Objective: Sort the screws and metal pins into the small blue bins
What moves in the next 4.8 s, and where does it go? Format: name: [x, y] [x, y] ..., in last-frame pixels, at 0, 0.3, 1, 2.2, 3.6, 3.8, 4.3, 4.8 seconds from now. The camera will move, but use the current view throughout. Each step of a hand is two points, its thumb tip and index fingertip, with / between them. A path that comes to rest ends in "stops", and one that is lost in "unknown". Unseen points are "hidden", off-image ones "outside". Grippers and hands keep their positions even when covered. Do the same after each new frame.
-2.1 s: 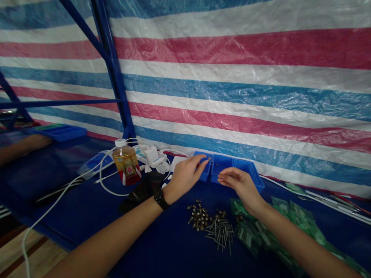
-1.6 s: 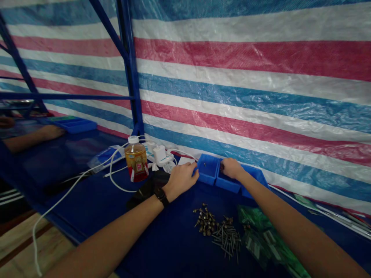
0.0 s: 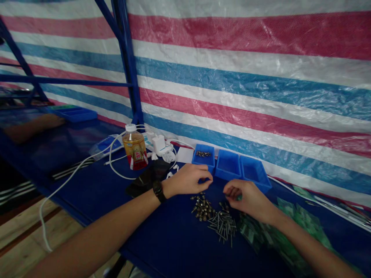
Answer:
small bunch of brass screws: hidden hidden hidden hidden [202, 189] [200, 186] [204, 155] hidden
left hand: [210, 181]/[212, 182] [214, 190]/[214, 193] [211, 183]/[211, 185] [196, 172]/[194, 173] [202, 194]/[204, 192] [203, 192]/[203, 192] [205, 158]/[207, 158] [211, 140]/[209, 141]
right hand: [230, 198]/[226, 196] [225, 149]/[226, 148] [224, 187]/[218, 186] [208, 186]/[203, 183] [245, 124]/[244, 126] [265, 117]/[264, 119] [257, 118]/[255, 121] [254, 122]/[250, 124]

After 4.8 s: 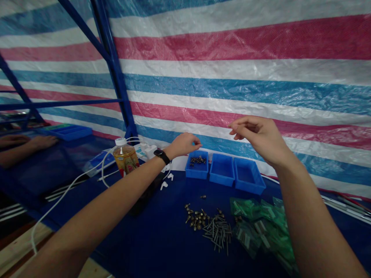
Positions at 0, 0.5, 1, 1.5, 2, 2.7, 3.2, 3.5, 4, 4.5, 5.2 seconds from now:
single brass screw: [203, 197] [202, 179] [201, 160] hidden hidden hidden hidden hidden hidden hidden hidden
left hand: [201, 146]/[200, 147] [200, 195]/[200, 198] [198, 158]/[201, 156] [187, 208]/[195, 203] [184, 206]/[190, 203] [189, 184]/[196, 181] [184, 201]/[188, 206] [190, 202]/[197, 204] [200, 200]/[207, 202] [223, 227]/[224, 214] [197, 247]/[202, 230]
right hand: [232, 127]/[230, 129] [219, 216]/[215, 210] [215, 203]/[210, 200] [207, 154]/[208, 154] [208, 148]/[210, 152] [226, 148]/[225, 150] [242, 215]/[233, 217] [243, 219]/[236, 221] [237, 221]/[230, 221] [230, 214]/[232, 207] [230, 215]/[227, 212]

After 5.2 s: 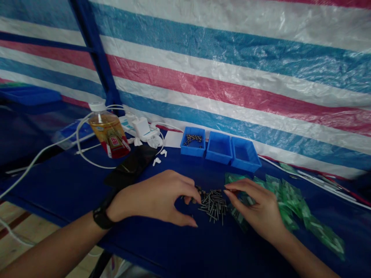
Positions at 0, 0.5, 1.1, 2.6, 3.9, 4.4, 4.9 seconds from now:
small bunch of brass screws: hidden hidden hidden [208, 192] [194, 136] hidden hidden
left hand: [194, 223]/[199, 207] [192, 203]/[189, 204] [185, 160]/[188, 162] [203, 201]/[209, 195] [195, 136]/[197, 132] [196, 121]/[198, 121] [198, 159]/[199, 159]
right hand: [229, 192]/[226, 189] [229, 190]/[226, 187] [224, 151]/[224, 149] [230, 201]/[227, 186] [264, 172]/[260, 169] [295, 181]/[288, 180] [262, 196]/[256, 184]

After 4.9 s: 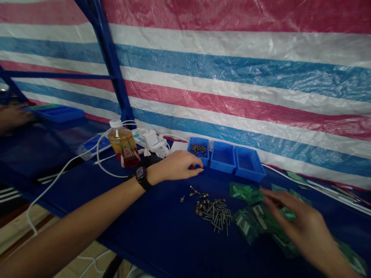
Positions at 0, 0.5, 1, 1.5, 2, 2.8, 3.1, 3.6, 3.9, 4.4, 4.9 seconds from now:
small bunch of metal pins: hidden [221, 211] [229, 202] [228, 199] [230, 205] [226, 198] [221, 195] [219, 188] [219, 188] [211, 173] [211, 176]
left hand: [202, 169]/[203, 169] [194, 167]/[196, 169] [213, 193]/[219, 190] [228, 207]/[230, 199] [227, 213]/[227, 205] [224, 206]/[222, 197] [221, 203]/[219, 197] [219, 196]/[216, 191] [220, 195]/[216, 190] [212, 172]/[209, 170] [214, 178]/[213, 167]
right hand: [266, 206]/[260, 194] [229, 214]/[220, 215] [232, 206]/[232, 205] [230, 205]/[233, 204] [228, 210]/[233, 205] [242, 200]/[252, 199] [235, 196]/[245, 197] [226, 129]/[233, 130] [222, 133]/[226, 135] [211, 171]/[209, 169] [223, 153]/[223, 152]

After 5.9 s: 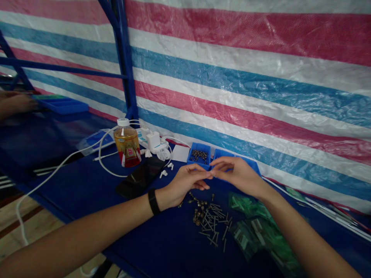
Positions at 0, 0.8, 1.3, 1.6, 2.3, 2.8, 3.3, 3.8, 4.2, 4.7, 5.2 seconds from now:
small bunch of metal pins: hidden hidden [215, 206] [216, 188] [231, 150] [231, 151] hidden hidden hidden hidden hidden
small bunch of metal pins: hidden hidden hidden hidden hidden hidden hidden hidden [219, 210] [222, 202] [237, 159]
left hand: [213, 175]/[208, 176] [202, 176]/[199, 180] [204, 178]/[199, 182] [205, 179]/[199, 184] [204, 179]/[198, 184] [204, 179]/[198, 185] [205, 179]/[199, 185] [204, 177]/[203, 178] [204, 179]/[202, 181] [207, 185]/[202, 189] [209, 189]/[204, 195]
right hand: [212, 170]/[209, 166] [221, 191]/[215, 186] [221, 209]/[213, 207] [218, 196]/[215, 189] [230, 150]/[230, 147] [229, 150]/[231, 148] [227, 149]/[231, 147] [232, 171]/[222, 162] [231, 219]/[217, 215] [224, 207]/[221, 204] [235, 157]/[236, 156]

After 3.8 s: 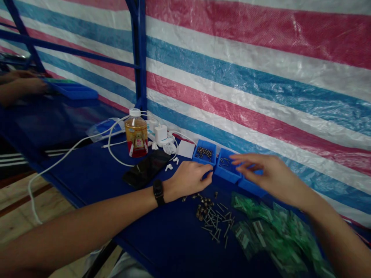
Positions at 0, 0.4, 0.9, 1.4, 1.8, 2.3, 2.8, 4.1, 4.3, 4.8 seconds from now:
small bunch of metal pins: hidden [223, 208] [226, 200] [246, 160] [252, 144] [245, 144] hidden hidden hidden hidden
left hand: [210, 175]/[209, 175] [210, 176]/[208, 178] [213, 182]/[208, 186] [215, 187]/[209, 192] [214, 185]/[210, 190] [213, 182]/[210, 185] [214, 182]/[210, 186] [207, 179]/[212, 183] [207, 180]/[211, 184] [207, 183]/[212, 187]
right hand: [241, 171]/[231, 161] [234, 218]/[220, 212] [229, 206]/[226, 203] [245, 158]/[245, 157] [250, 146]/[251, 143] [246, 142]/[246, 140] [244, 142]/[245, 141] [233, 215]/[225, 215] [224, 218]/[219, 207] [224, 215]/[219, 213]

